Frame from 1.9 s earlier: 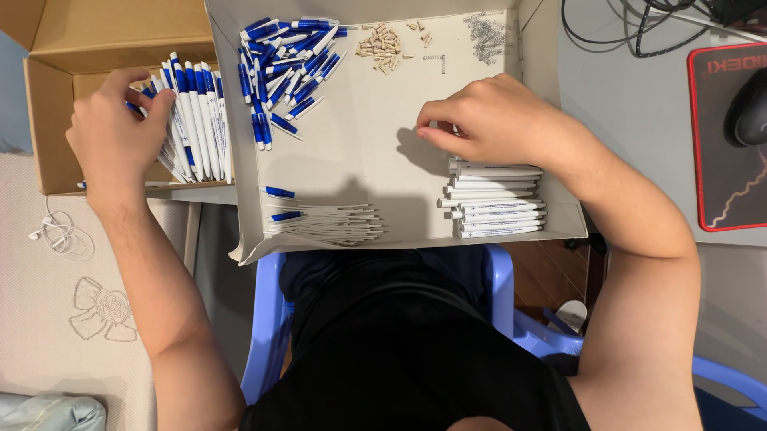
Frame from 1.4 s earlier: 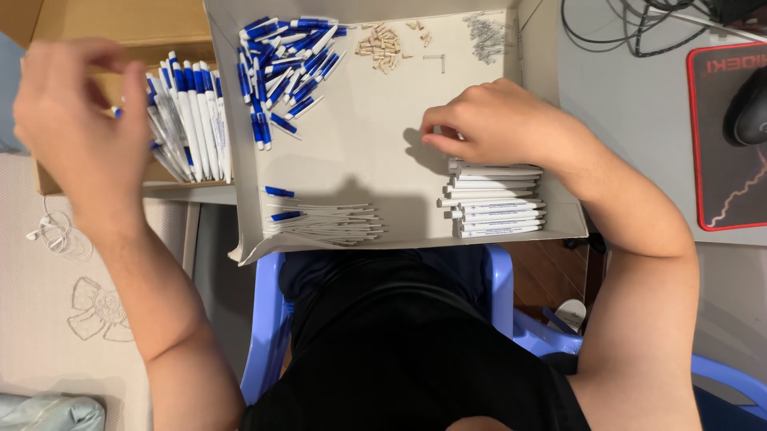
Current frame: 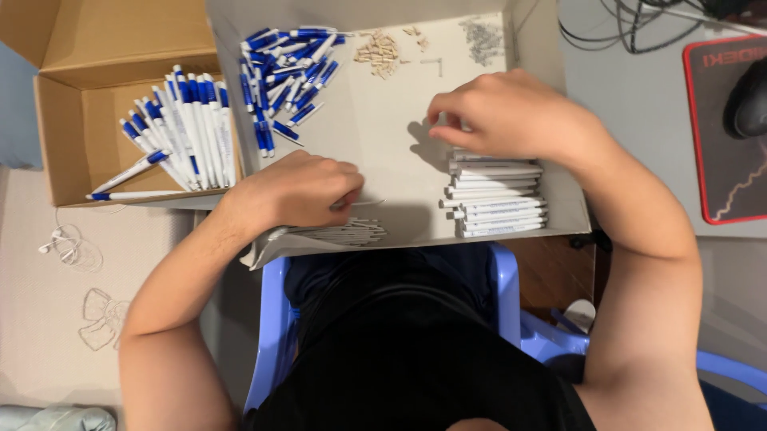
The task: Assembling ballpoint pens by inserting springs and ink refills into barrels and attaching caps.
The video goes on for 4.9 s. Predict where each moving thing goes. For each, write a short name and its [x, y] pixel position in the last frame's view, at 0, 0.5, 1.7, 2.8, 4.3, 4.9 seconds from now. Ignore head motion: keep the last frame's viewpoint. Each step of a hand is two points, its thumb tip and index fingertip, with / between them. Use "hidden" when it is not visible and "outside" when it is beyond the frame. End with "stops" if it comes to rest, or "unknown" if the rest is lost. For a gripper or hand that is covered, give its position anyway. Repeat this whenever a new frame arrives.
thin white ink refill: [357, 206] [367, 190] stops
left hand: [339, 206]/[334, 208] [347, 194]/[341, 194] [353, 196]/[345, 195] stops
right hand: [438, 133]/[440, 125] [476, 55]/[473, 53] [503, 51]/[491, 65] [509, 50]/[488, 58] [484, 34]/[473, 33] [486, 27]/[475, 33]

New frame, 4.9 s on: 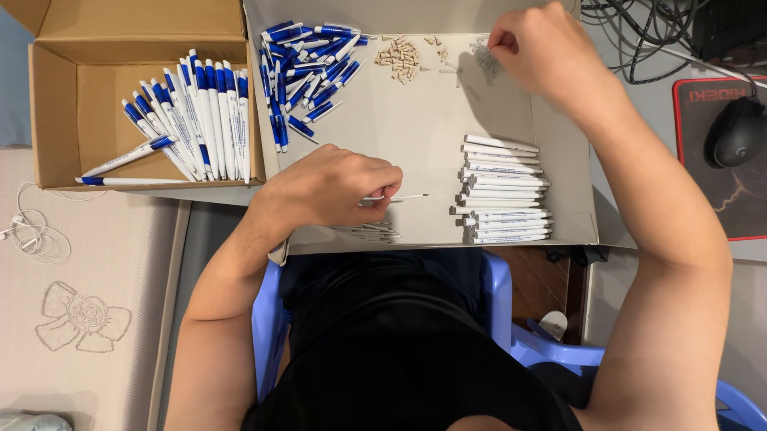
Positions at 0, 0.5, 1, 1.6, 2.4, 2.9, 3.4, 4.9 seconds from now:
thin white ink refill: [394, 196] [393, 197] [393, 196] [394, 161] [393, 159] [394, 160] [395, 160] [400, 154]
small metal spring: hidden hidden hidden [447, 126] [433, 141] [431, 143] [429, 147] [423, 145]
left hand: [375, 199]/[369, 198] [375, 198]/[369, 198] [376, 198]/[370, 197] [379, 162]/[381, 166] [375, 165]/[377, 167] [377, 166]/[378, 167] [380, 165]/[381, 166] [387, 156]/[391, 158]
right hand: [510, 48]/[497, 52] [516, 49]/[503, 52] [485, 87]/[487, 97] [458, 129]/[457, 128] [446, 144]/[445, 142] [443, 145]/[439, 143] [439, 149]/[434, 148] [500, 153]/[491, 152]

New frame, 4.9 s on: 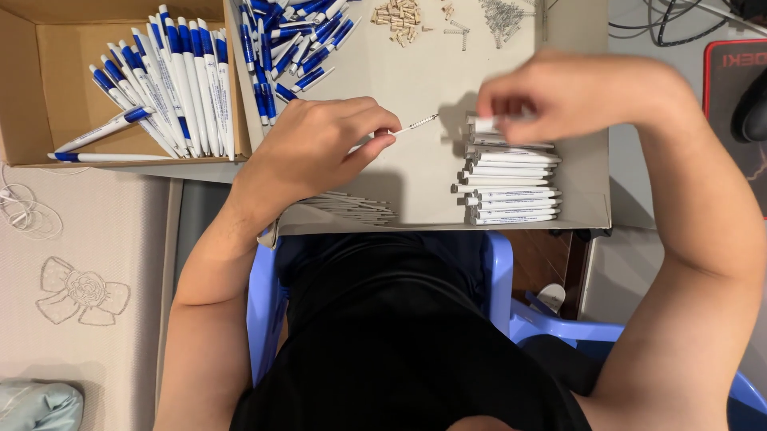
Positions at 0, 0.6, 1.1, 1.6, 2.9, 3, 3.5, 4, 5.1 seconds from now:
thin white ink refill: [398, 132] [399, 131] [401, 131] [397, 78] hidden hidden hidden hidden hidden
small metal spring: [423, 122] [423, 121] [423, 122] [424, 72] hidden hidden hidden hidden hidden
white pen barrel: [497, 122] [496, 151] [498, 152] [501, 68] [459, 75] [458, 74] [450, 79] [447, 82] [453, 56]
left hand: [384, 134]/[388, 136] [385, 129]/[386, 134] [386, 130]/[387, 129] [382, 78]/[380, 80] [322, 30]/[321, 33] [322, 37]/[320, 39] [375, 51]/[386, 36] [387, 45]/[383, 49] [402, 13]/[408, 11]
right hand: [509, 130]/[498, 129] [511, 155]/[497, 160] [508, 152]/[503, 159] [486, 73]/[478, 62] [457, 84]/[457, 67] [455, 83]/[456, 66] [449, 90]/[452, 76] [449, 93]/[450, 81] [454, 71]/[451, 57]

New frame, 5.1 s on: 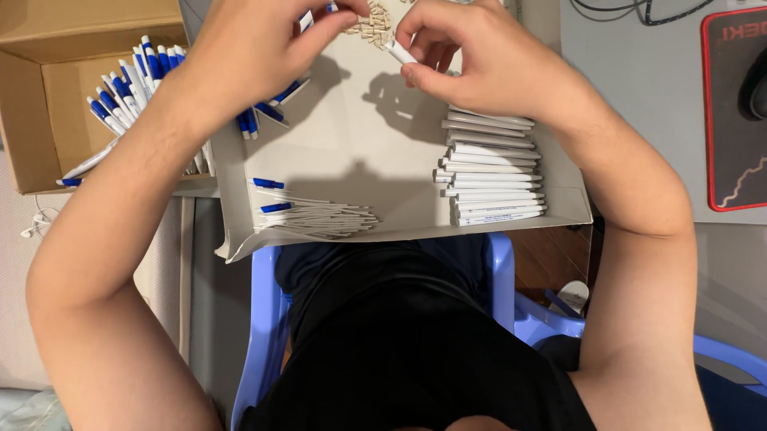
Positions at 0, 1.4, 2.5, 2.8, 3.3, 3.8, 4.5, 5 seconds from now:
white pen barrel: [409, 57] [400, 76] [401, 62] [401, 56] [404, 53] [406, 51] [406, 61] [427, 71]
small beige click insert: [360, 19] [379, 68] [380, 51] [378, 45] [380, 43] [381, 39] [379, 51] [371, 73]
blue pen cap with white clip: hidden hidden hidden hidden hidden hidden [292, 87] [334, 66]
left hand: [351, 20]/[359, 17] [370, 58]/[375, 65] [376, 45]/[379, 49] [378, 42]/[371, 50] [380, 52]/[393, 34] [301, 41]/[292, 38] [279, 88]/[276, 88] [331, 68]/[317, 54]
right hand: [411, 71]/[406, 58] [399, 88]/[393, 73] [394, 75]/[389, 56] [395, 65]/[391, 51] [397, 61]/[388, 54] [400, 62]/[397, 51] [402, 68]/[399, 58] [399, 78]/[396, 72]

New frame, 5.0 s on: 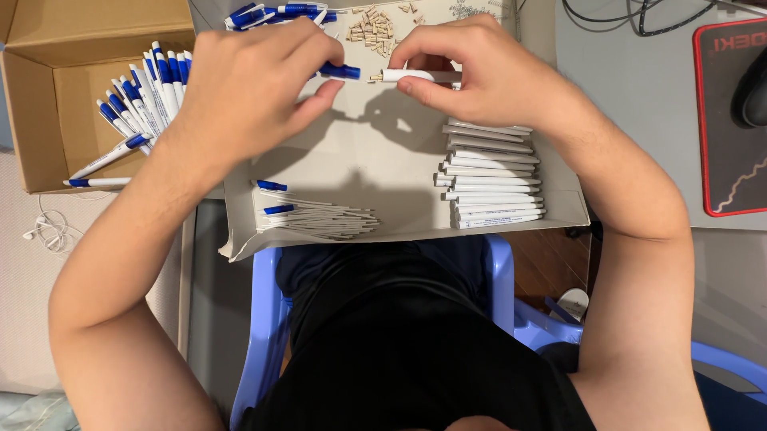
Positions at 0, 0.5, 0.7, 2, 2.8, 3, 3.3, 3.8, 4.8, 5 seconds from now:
white pen barrel: [429, 77] [429, 80] [427, 82] [411, 108] [394, 133] [399, 131] [408, 130] [398, 130] [400, 128] [415, 127]
blue pen cap with white clip: [339, 72] [354, 86] [358, 92] hidden [355, 144] stops
left hand: [337, 74]/[323, 60] [350, 83]/[338, 75] [367, 92]/[350, 83] [360, 118]/[363, 125] [388, 150]/[376, 131] [379, 140]/[372, 137] [384, 139]/[370, 141] [389, 145]/[379, 128] [381, 130]/[368, 134] [376, 123]/[363, 136]
right hand: [402, 83]/[399, 77] [403, 89]/[399, 82] [402, 92]/[395, 85] [426, 126]/[421, 102] [410, 133]/[424, 144] [403, 134]/[417, 143] [402, 141]/[402, 132] [406, 131]/[416, 140] [405, 135]/[411, 134] [403, 142]/[401, 124]

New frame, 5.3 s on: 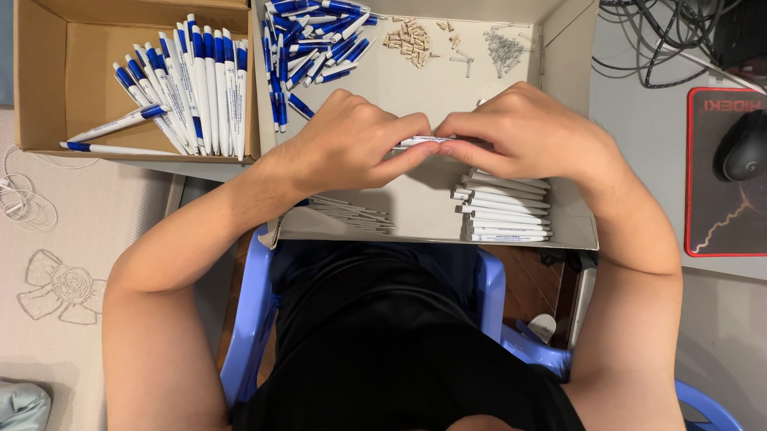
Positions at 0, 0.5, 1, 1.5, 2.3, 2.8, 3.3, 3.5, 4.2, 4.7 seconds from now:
blue pen cap with white clip: [397, 146] [392, 149] [398, 148] [396, 146] [395, 144] [393, 142] [393, 142] [391, 141] [385, 136] [98, 13]
left hand: [429, 143]/[414, 141] [423, 134]/[395, 149] [427, 143]/[413, 144] [431, 149]/[418, 138] [429, 142]/[415, 135] [432, 149]/[422, 131] [426, 137]/[414, 137] [429, 135]/[413, 131] [428, 134]/[419, 116] outside
right hand: [445, 145]/[451, 149] [442, 160]/[448, 143] [444, 152]/[452, 152] [448, 145]/[456, 151] [450, 140]/[456, 145] [447, 141]/[455, 133] [445, 143]/[447, 131] [449, 133]/[444, 127] [455, 136]/[443, 131] [520, 78]/[514, 73]

